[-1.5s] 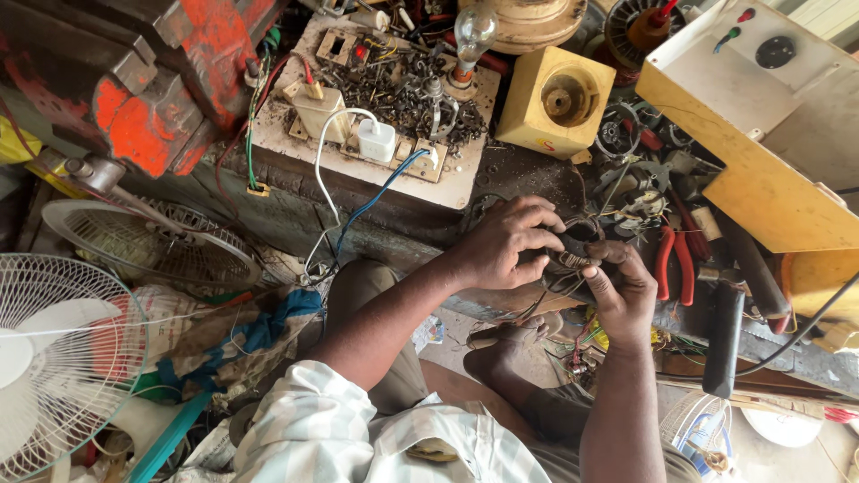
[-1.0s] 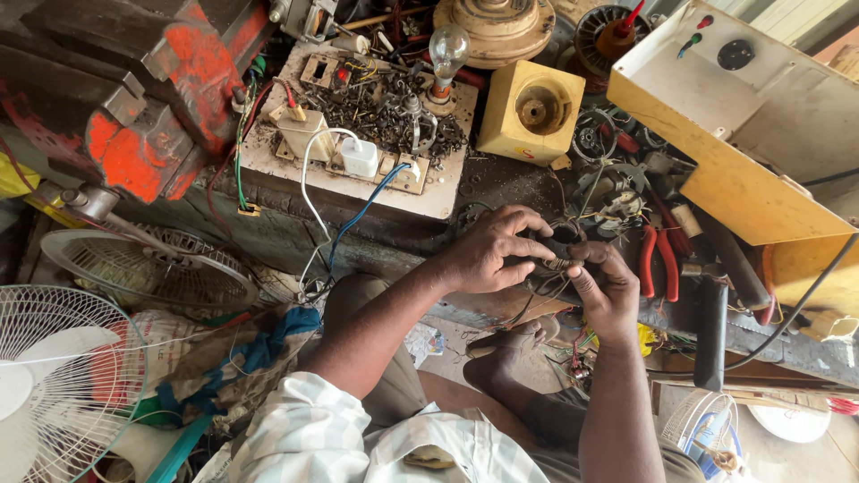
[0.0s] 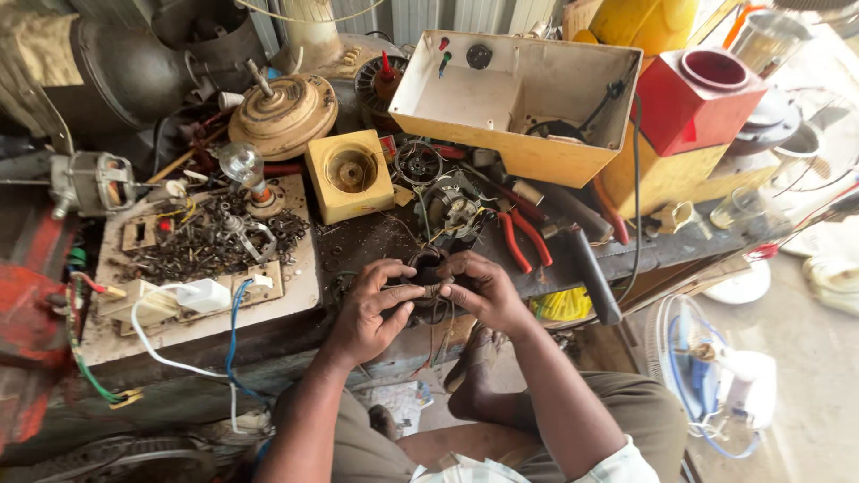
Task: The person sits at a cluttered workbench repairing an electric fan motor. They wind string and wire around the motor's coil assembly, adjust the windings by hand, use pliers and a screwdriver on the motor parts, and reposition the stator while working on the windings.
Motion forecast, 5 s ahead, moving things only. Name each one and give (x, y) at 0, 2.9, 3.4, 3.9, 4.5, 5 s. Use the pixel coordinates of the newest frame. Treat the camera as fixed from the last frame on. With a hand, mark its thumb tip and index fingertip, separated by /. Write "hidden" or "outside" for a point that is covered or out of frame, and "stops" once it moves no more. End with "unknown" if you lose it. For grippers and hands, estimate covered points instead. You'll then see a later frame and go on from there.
small red-handled knife: hidden hidden hidden hidden (374, 351) (467, 359)
left hand: (412, 307)/(423, 290) (214, 144)/(210, 138) (201, 108)/(203, 114) (214, 147)/(205, 138) (354, 367)/(343, 362) (417, 338)/(401, 295)

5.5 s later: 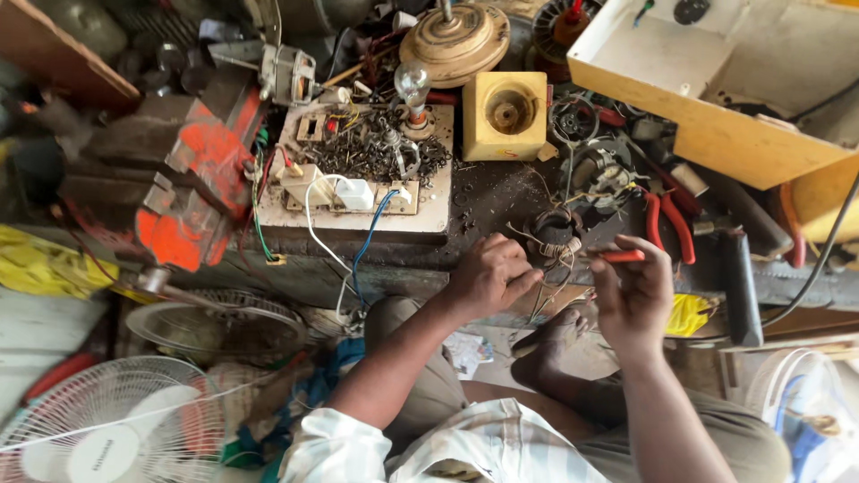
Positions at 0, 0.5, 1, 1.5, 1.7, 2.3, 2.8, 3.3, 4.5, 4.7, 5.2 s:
motor stator with coil and lead wires: (556, 236) (558, 234) (557, 234) (555, 235) (557, 236) (559, 233) (558, 233) (553, 235) (564, 231) (561, 231) (575, 247)
small red-handled knife: (611, 256) (589, 239) (581, 245) (580, 245) (573, 246) (589, 241) (582, 238) (574, 236) (599, 240) (598, 243) (623, 266)
left hand: (543, 276)/(530, 274) (536, 260)/(544, 242) (535, 262)/(543, 243) (535, 263)/(544, 245) (537, 263)/(543, 244) (537, 265)/(546, 243) (536, 265)/(543, 244) (535, 266)/(541, 245) (550, 260)/(538, 191) (558, 272)/(545, 191) (552, 280)/(566, 228)
right hand: (595, 267)/(620, 246) (575, 244)/(593, 231) (565, 249)/(583, 236) (566, 248)/(585, 235) (557, 248)/(575, 236) (576, 246)/(594, 233) (566, 242)/(584, 229) (559, 239)/(578, 221) (582, 239)/(602, 229) (583, 245)/(601, 236) (610, 270)/(635, 252)

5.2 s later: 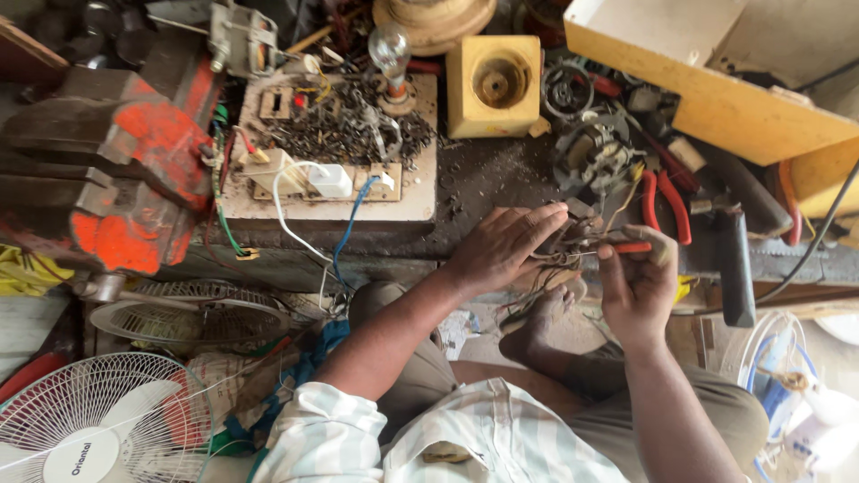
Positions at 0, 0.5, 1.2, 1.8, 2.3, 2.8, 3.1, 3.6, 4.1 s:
small red-handled knife: (619, 248) (590, 305) (605, 295) (603, 274) (609, 278) (601, 271) (608, 265) (605, 264) (611, 259)
left hand: (546, 264)/(562, 212) (532, 256)/(559, 231) stops
right hand: (606, 252)/(631, 234) (571, 299)/(590, 297) (586, 293)/(606, 288) (585, 272)/(599, 265) (595, 279)/(614, 267) (589, 273)/(605, 261) (596, 267)/(614, 254) (593, 264)/(608, 253) (602, 258)/(613, 247)

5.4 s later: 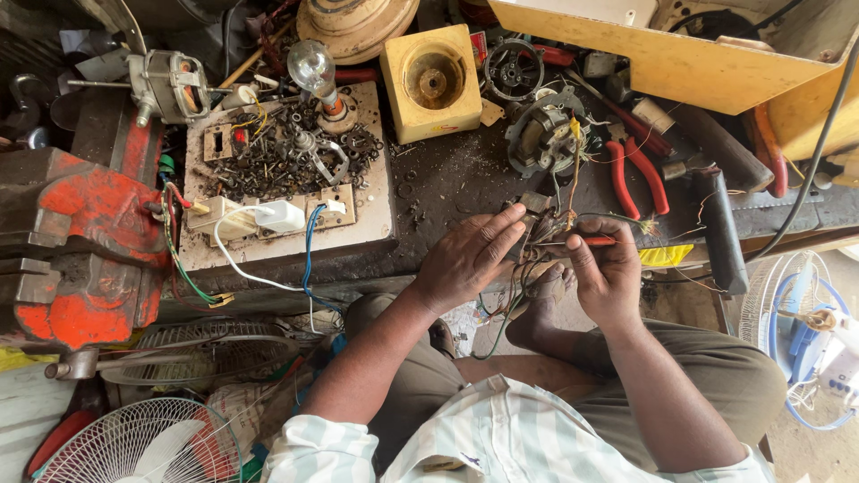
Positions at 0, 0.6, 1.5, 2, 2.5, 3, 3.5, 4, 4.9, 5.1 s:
motor stator with coil and lead wires: (537, 223) (538, 224) (534, 221) (527, 223) (526, 224) (496, 216) stops
small red-handled knife: (585, 241) (586, 240) (572, 200) (569, 193) (567, 186) (604, 279) (526, 283) (507, 268) (544, 218) (552, 243)
left hand: (512, 264)/(521, 224) (512, 266)/(521, 224) (511, 260)/(518, 212) (515, 255)/(518, 197) (507, 256)/(514, 207) (502, 241)/(471, 182) (494, 237)/(474, 189) stops
right hand: (574, 242)/(582, 229) (575, 240)/(581, 227) (555, 221)/(573, 191) (547, 218)/(555, 170) (553, 206)/(561, 173) (602, 284)/(615, 279) (528, 297)/(528, 279) (513, 281)/(508, 264) (552, 226)/(548, 213) (554, 257)/(552, 244)

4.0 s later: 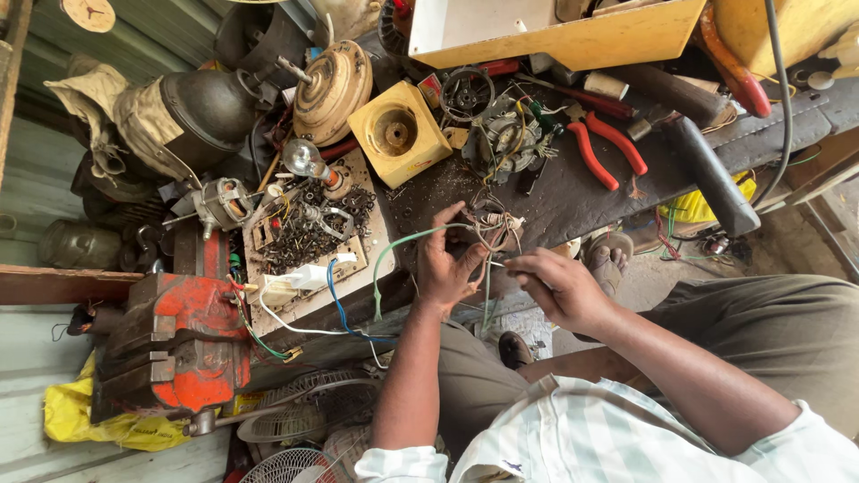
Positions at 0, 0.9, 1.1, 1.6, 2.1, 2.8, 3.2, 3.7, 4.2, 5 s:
motor stator with coil and lead wires: (486, 228) (487, 226) (485, 229) (488, 241) (496, 250) (511, 246) (510, 242) stops
small red-handled knife: (510, 267) (530, 211) (549, 232) (614, 267) (613, 279) (578, 321) (570, 256) (574, 259) (570, 260) hidden
left hand: (485, 251)/(463, 204) (486, 249)/(461, 205) (492, 248)/(460, 204) (494, 268)/(466, 209) (500, 273)/(478, 229) (507, 274)/(501, 251) (500, 272)/(503, 250) (506, 272)/(503, 250) stops
right hand: (521, 278)/(509, 263) (540, 217)/(533, 206) (556, 244)/(550, 233) (612, 298)/(605, 252) (614, 296)/(617, 277) (559, 322)/(555, 300) (561, 262)/(572, 237) (559, 265)/(571, 249) (554, 271)/(573, 246) (537, 270)/(526, 253)

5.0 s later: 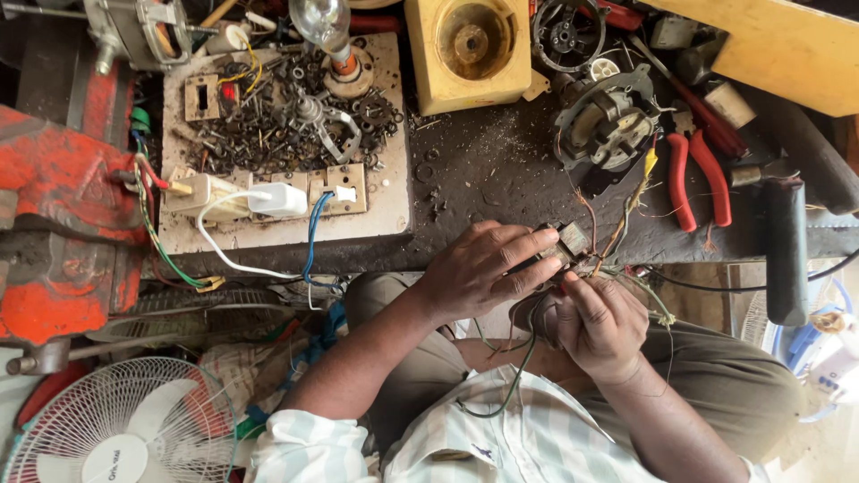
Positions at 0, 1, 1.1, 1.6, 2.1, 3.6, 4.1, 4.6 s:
motor stator with coil and lead wires: (564, 250) (521, 214) (520, 213) (503, 208) (497, 209) (498, 208) (499, 208) (505, 214)
small red-handled knife: hidden (593, 336) (601, 322) (585, 266) (576, 250) (551, 246) (541, 247) hidden
left hand: (533, 279)/(557, 263) (539, 256)/(494, 177) (531, 251)/(492, 179) (509, 245)/(477, 180) (507, 244)/(475, 177) (509, 244)/(476, 174) (508, 247)/(473, 171) (512, 244)/(487, 180)
right hand: (564, 289)/(569, 272) (618, 327)/(616, 327) (621, 314)/(618, 315) (577, 274)/(597, 258) (569, 255)/(587, 239) (566, 256)/(558, 243) (558, 257)/(553, 240) (563, 279)/(558, 270)

